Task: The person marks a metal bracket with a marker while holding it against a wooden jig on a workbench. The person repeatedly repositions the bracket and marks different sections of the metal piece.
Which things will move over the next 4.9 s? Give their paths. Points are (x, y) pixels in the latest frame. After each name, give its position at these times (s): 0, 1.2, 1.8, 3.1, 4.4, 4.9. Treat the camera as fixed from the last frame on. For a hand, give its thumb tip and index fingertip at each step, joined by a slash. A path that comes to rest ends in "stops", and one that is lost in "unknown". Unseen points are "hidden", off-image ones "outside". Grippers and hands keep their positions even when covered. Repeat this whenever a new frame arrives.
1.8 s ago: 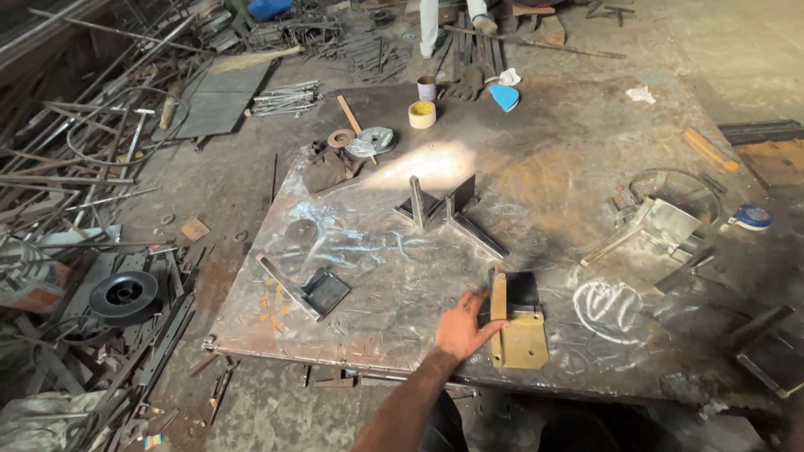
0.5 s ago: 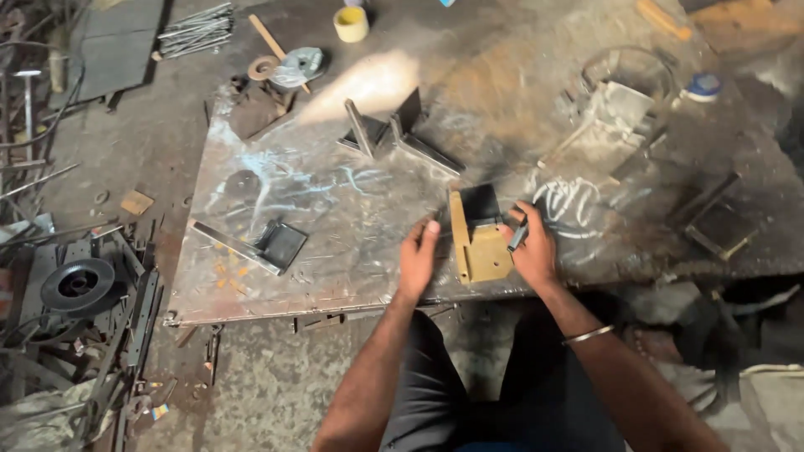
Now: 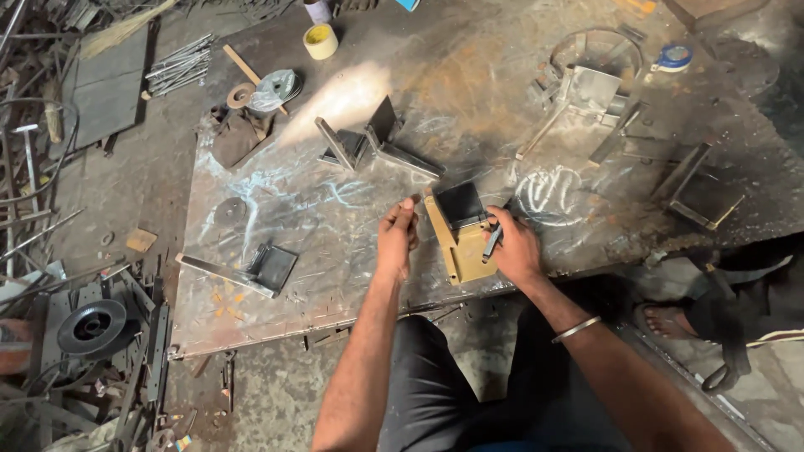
grey marker pen: (492, 241) (465, 193) (446, 201) hidden (476, 196) (482, 198)
dark steel bracket with arm: (456, 205) (445, 202) (444, 205) (467, 197) (469, 191) (466, 186)
left hand: (407, 204)/(417, 207) (442, 208)/(422, 220) (443, 210)/(423, 218) (459, 210)/(443, 214) (458, 217)/(448, 212) (454, 223)/(447, 219)
right hand: (483, 234)/(491, 207) (449, 193)/(448, 166) (434, 203)/(423, 187) (658, 82)/(654, 89) (461, 202)/(457, 183) (468, 198)/(469, 185)

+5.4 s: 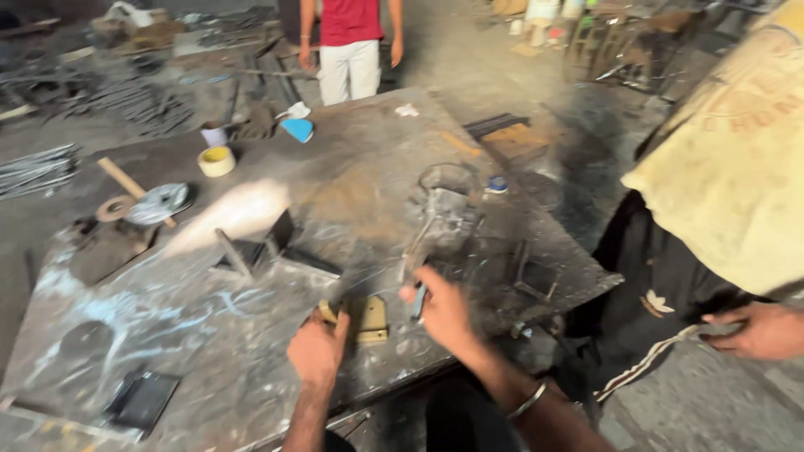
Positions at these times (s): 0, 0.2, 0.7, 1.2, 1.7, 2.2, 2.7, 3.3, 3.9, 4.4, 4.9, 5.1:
grey marker pen: (418, 301) (400, 338) (371, 349) (361, 349) (410, 332) (395, 329) (396, 329) (400, 329) (386, 333) (388, 335) (384, 337) (381, 334)
yellow-brown jig with holes: (359, 320) (356, 322) (360, 313) (360, 306) (366, 308) (367, 310) (367, 307) (368, 306) (367, 305) (365, 307) (358, 308) (358, 305)
dark steel bracket with arm: (412, 266) (413, 297) (376, 321) (358, 325) (373, 345) (383, 351) (381, 351) (383, 352) (381, 352) (381, 354) (376, 355) (374, 353)
left hand: (346, 313)/(326, 317) (346, 319)/(324, 325) (348, 317)/(342, 316) (344, 315)/(355, 323) (374, 329)/(345, 309) (373, 335)/(358, 308) (363, 349)/(339, 328) (368, 341)/(349, 332) (368, 338)/(352, 332) (369, 341)/(351, 335) stops
right hand: (401, 291)/(413, 275) (387, 324)/(400, 310) (362, 333)/(376, 325) (353, 335)/(367, 320) (386, 332)/(398, 311) (389, 333)/(383, 311) (387, 332)/(387, 311) (390, 331)/(389, 310) (380, 337)/(375, 315) stops

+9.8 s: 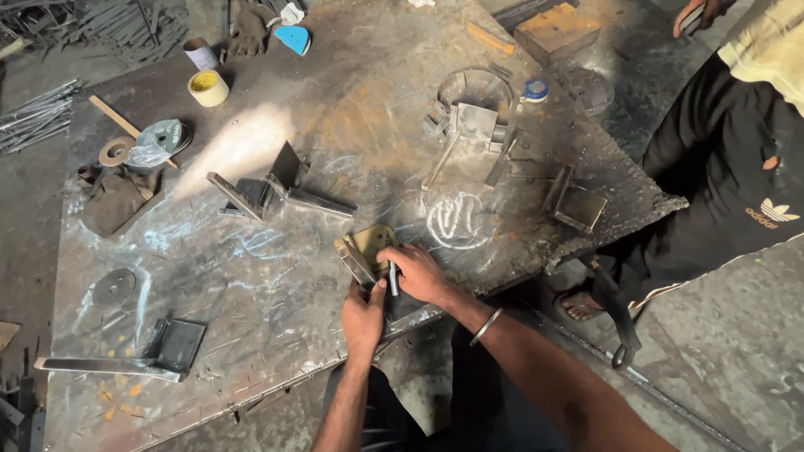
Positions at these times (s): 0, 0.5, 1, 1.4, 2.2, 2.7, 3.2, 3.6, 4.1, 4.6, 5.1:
grey marker pen: (393, 276) (395, 273) (401, 267) (399, 269) (461, 237) (447, 242) stops
yellow-brown jig with holes: (368, 246) (367, 242) (369, 242) (365, 244) (387, 240) stops
dark steel bracket with arm: (387, 296) (390, 289) (394, 287) (392, 289) (402, 284) stops
left hand: (382, 282)/(363, 273) (384, 284)/(357, 271) (399, 283)/(358, 269) (391, 285)/(364, 272) (388, 284)/(366, 246) (391, 285)/(369, 256) (393, 284)/(374, 260) stops
right hand: (394, 270)/(381, 256) (391, 271)/(382, 256) (397, 271)/(387, 251) (393, 275)/(387, 251) (442, 240)/(436, 235) (427, 253)/(428, 251) stops

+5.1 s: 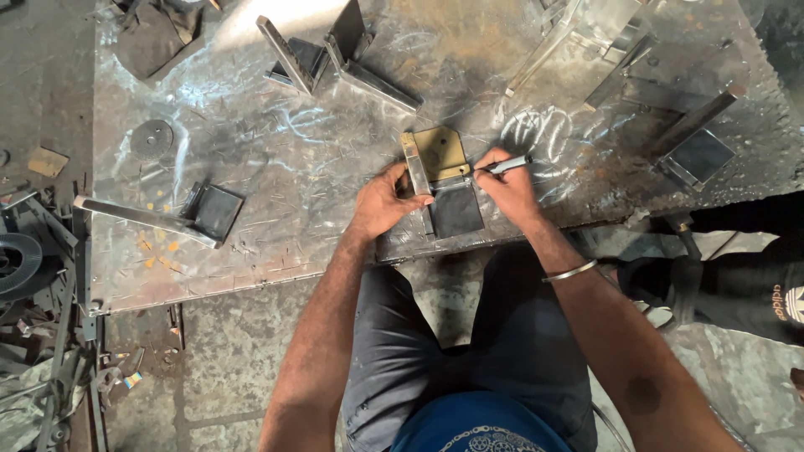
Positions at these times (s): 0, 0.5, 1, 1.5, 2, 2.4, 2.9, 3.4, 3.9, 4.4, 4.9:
grey marker pen: (502, 166) (511, 162) (526, 268) (506, 301) (487, 333) (537, 260) (525, 268) (515, 274) (507, 221) (540, 193) (508, 199)
dark steel bracket with arm: (446, 208) (445, 209) (447, 196) (447, 196) (447, 196) (447, 196) (447, 196) (447, 196) (447, 196) (443, 213) (285, 187)
left hand: (432, 203)/(414, 174) (430, 202)/(411, 172) (422, 201)/(392, 171) (399, 211)/(390, 196) (365, 228)/(365, 218) (399, 239)/(410, 230) (253, 399)/(332, 348) (334, 208)/(337, 210) (327, 219)/(330, 210) (422, 177)/(401, 192) (262, 133)/(252, 154)
right hand: (476, 174)/(478, 173) (487, 165)/(484, 158) (504, 259)/(500, 236) (734, 308)/outside (471, 338)/(462, 311) (491, 259)/(477, 228) (587, 223)/(543, 197) (496, 269)/(474, 262) (475, 218)/(474, 197) (529, 173)/(542, 158) (491, 183)/(507, 167)

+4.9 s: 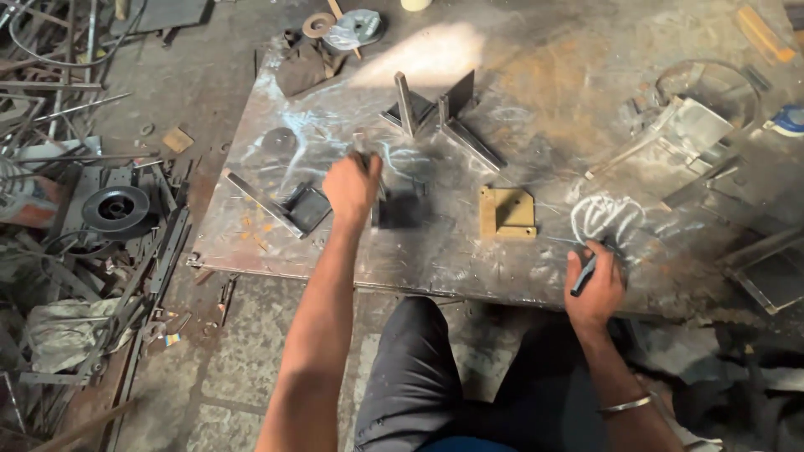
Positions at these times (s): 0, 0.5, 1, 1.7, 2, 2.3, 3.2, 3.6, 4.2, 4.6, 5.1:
grey marker pen: (584, 274) (578, 266) (573, 260) (589, 243) (577, 267) (579, 261) (541, 255) (525, 248) (539, 238) (538, 236) (513, 241)
dark steel bracket with arm: (391, 205) (397, 141) stops
dark steel bracket with arm: (299, 210) (299, 210) (299, 210) (314, 192) (316, 225) (359, 273) (509, 272) (501, 263) (500, 254) stops
left hand: (380, 158)/(364, 172) (363, 126)/(348, 135) unknown
right hand: (570, 255)/(590, 244) (566, 247)/(587, 236) (565, 244)/(581, 235) (577, 231)/(595, 221) (567, 249)/(581, 239) (568, 243)/(582, 234) (530, 252)/(546, 227) (515, 246)/(520, 220) (525, 239)/(538, 214) (525, 236)/(535, 215) (501, 242)/(510, 217)

